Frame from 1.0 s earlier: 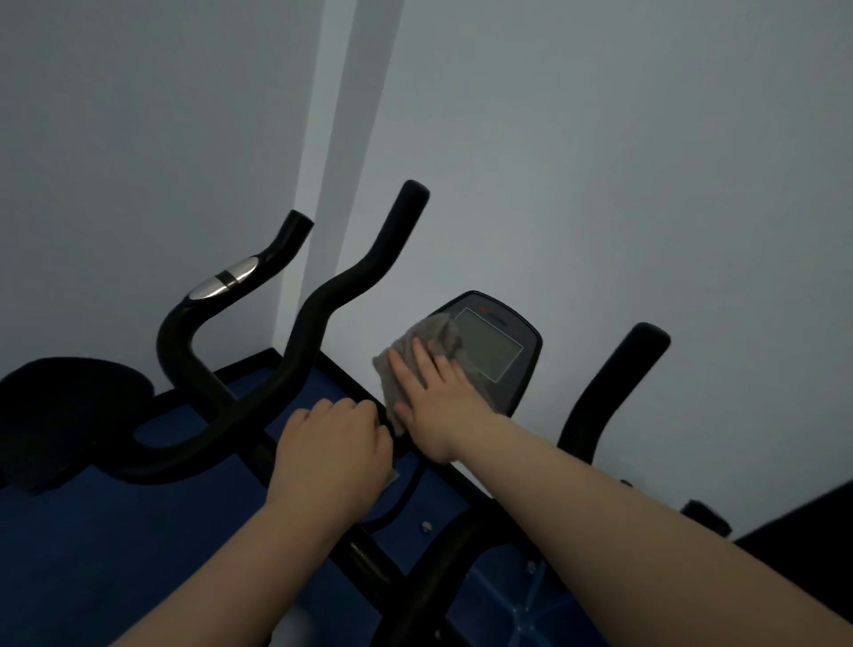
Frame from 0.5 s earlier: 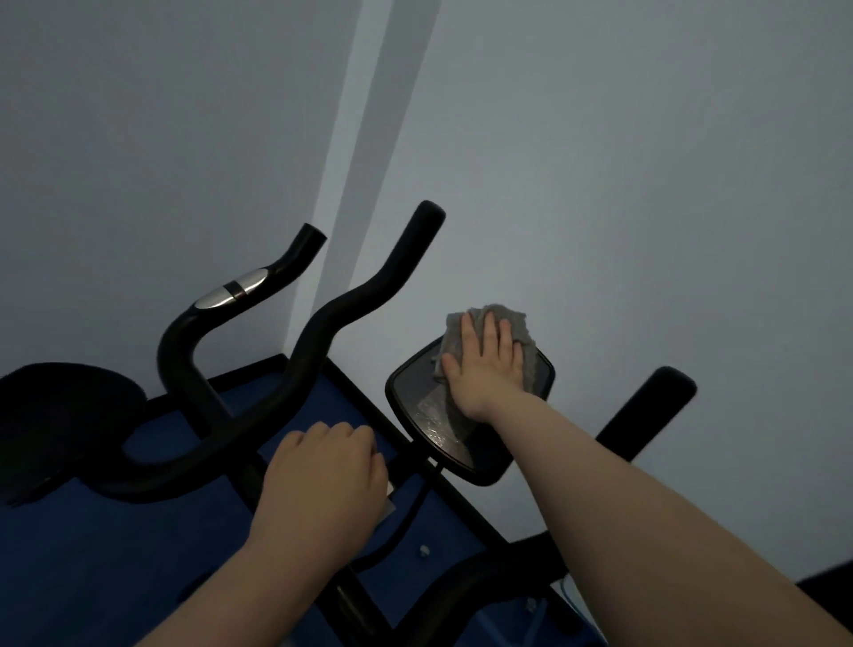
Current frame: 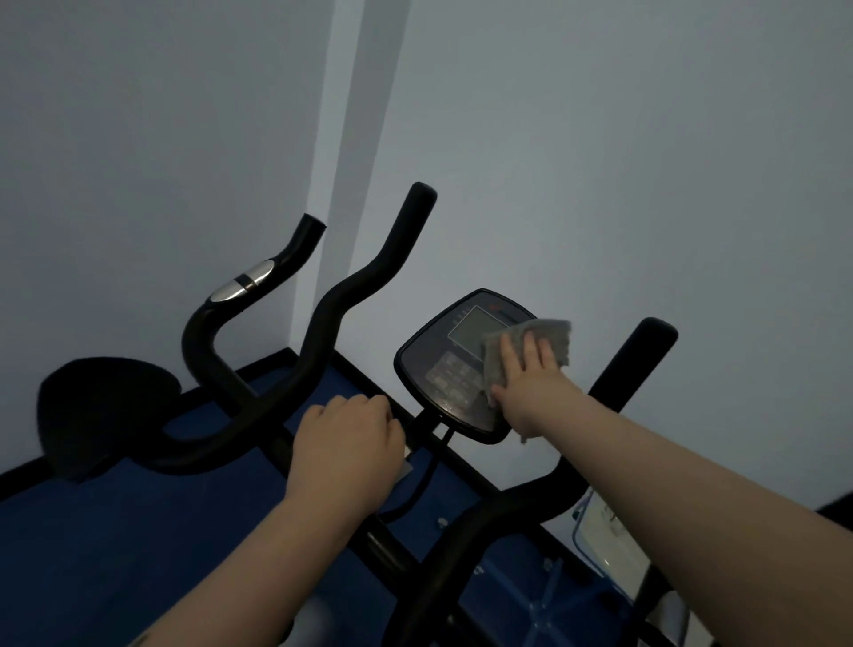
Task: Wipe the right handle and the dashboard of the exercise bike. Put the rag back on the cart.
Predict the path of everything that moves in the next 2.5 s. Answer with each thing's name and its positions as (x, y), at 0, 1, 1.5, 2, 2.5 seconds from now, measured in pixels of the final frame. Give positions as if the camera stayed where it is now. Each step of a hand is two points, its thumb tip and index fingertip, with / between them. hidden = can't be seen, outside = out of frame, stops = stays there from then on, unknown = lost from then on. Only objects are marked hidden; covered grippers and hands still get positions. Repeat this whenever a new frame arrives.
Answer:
gray cleaning rag: (525, 352) outside outside outside (751, 632)
left hand: (390, 411)/(387, 428) outside outside outside (715, 614)/(710, 621)
right hand: (489, 386)/(499, 333) outside outside outside (748, 627)/(748, 628)

